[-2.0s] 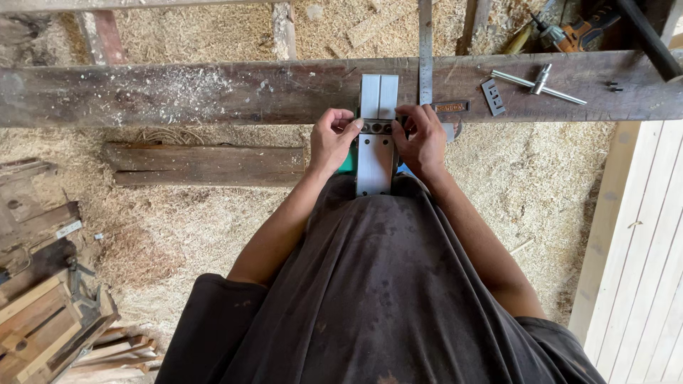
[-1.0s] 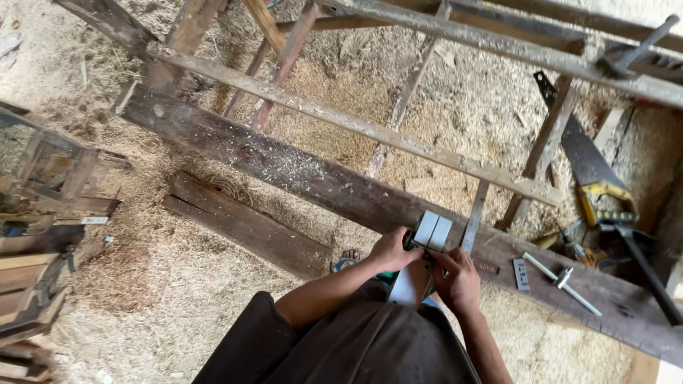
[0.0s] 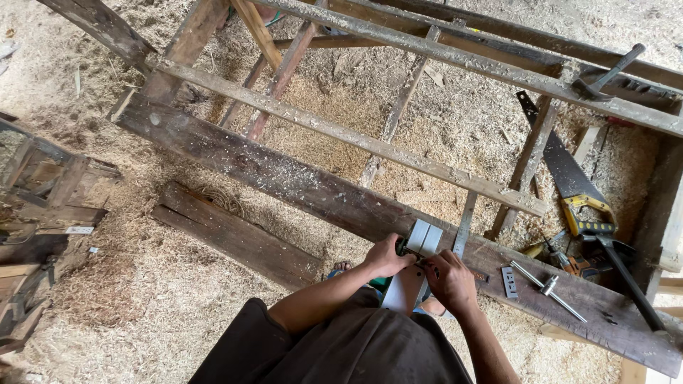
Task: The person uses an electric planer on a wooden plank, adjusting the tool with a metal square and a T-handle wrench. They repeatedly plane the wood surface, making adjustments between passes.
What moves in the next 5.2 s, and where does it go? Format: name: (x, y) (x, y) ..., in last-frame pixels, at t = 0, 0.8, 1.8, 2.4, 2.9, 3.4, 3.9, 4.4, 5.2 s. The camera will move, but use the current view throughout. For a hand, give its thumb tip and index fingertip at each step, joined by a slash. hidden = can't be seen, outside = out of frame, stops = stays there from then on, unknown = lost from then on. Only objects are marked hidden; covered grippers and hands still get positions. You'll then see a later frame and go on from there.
left hand: (415, 259)/(397, 239) (413, 261)/(395, 239) (409, 261)/(395, 227) (404, 261)/(402, 239) (397, 250)/(393, 252) (398, 253)/(395, 254) stops

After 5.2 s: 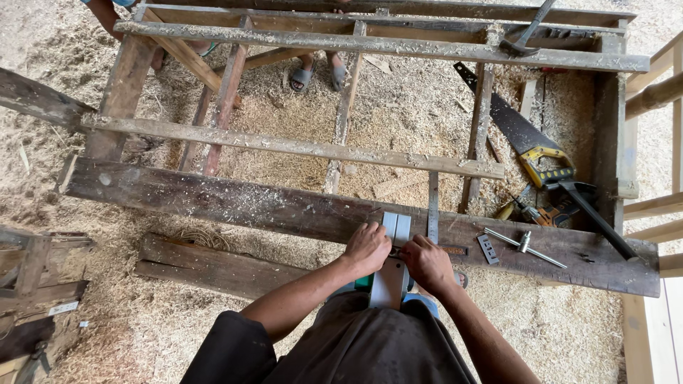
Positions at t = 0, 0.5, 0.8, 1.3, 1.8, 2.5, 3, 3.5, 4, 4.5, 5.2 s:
left hand: (375, 251)/(376, 248) (377, 252)/(380, 249) (376, 252)/(377, 248) (375, 250)/(376, 248) (374, 250)/(375, 250) (370, 252)/(371, 250) (372, 249)/(371, 251) (375, 246)/(374, 247) (373, 248)/(374, 250) (378, 254)/(370, 254) outside
right hand: (402, 254)/(406, 255) (401, 255)/(406, 255) (401, 255)/(405, 254) (400, 255)/(404, 253) (398, 255)/(406, 254) (398, 255)/(403, 255) (399, 256)/(404, 257) (399, 253)/(405, 255) (400, 253)/(405, 256) (396, 258)/(405, 260) (429, 271)/(432, 267)

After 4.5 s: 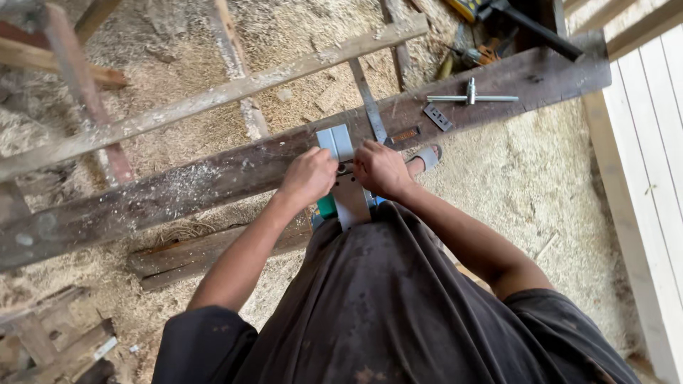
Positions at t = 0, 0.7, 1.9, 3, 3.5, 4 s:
green and silver electric planer: (345, 177) (345, 177) (345, 177) (339, 177) (348, 143) (349, 133)
metal try square with dark handle: (372, 112) (372, 112) (378, 120) (225, 227) (197, 261) (280, 235)
left hand: (337, 174)/(330, 177) (407, 351)/(471, 364) (382, 177)/(373, 157) (186, 252)/(211, 231) (196, 285)/(204, 267) (291, 259)/(289, 234)
right hand: (355, 169)/(364, 166) (392, 165)/(393, 160) (399, 144)/(399, 134) (359, 145)/(354, 154) (345, 116)/(366, 88) (348, 105)/(362, 83)

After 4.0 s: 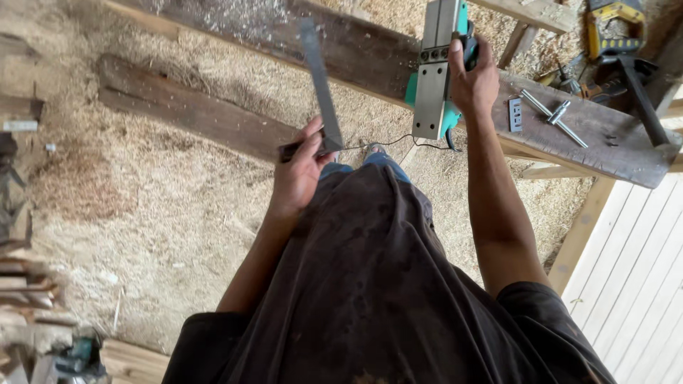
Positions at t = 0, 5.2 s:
metal try square with dark handle: (324, 105) (405, 110)
left hand: (312, 138)/(322, 117) (421, 101)/(417, 89)

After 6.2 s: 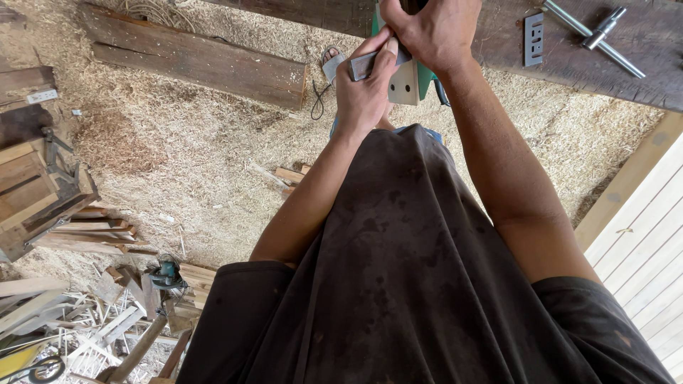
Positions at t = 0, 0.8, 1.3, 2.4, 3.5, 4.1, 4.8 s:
green and silver electric planer: (405, 37) (401, 10) (406, 10) (391, 36) stops
metal try square with dark handle: (379, 58) (367, 14) outside outside stops
left hand: (391, 49)/(391, 26) (366, 40)/(362, 19) outside outside outside outside outside

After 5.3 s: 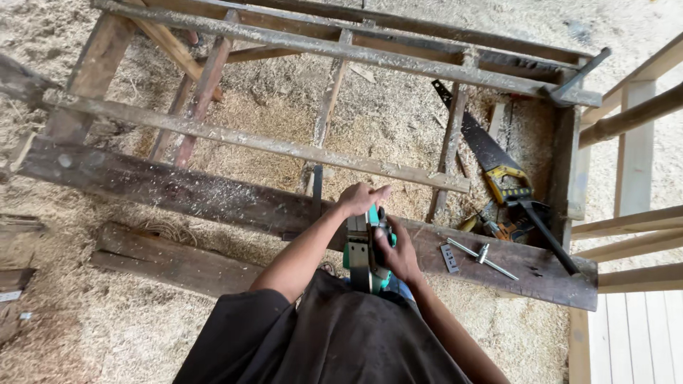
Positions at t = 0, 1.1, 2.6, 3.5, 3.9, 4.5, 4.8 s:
metal try square with dark handle: (317, 203) (317, 203) (317, 203) (317, 203) (317, 203) (309, 213) (310, 220)
left hand: (395, 189)/(376, 210) (383, 204)/(358, 199) (385, 197)/(369, 205) (390, 188)/(379, 203) (349, 190)/(343, 193) (288, 240)/(294, 233) (304, 249)/(304, 237)

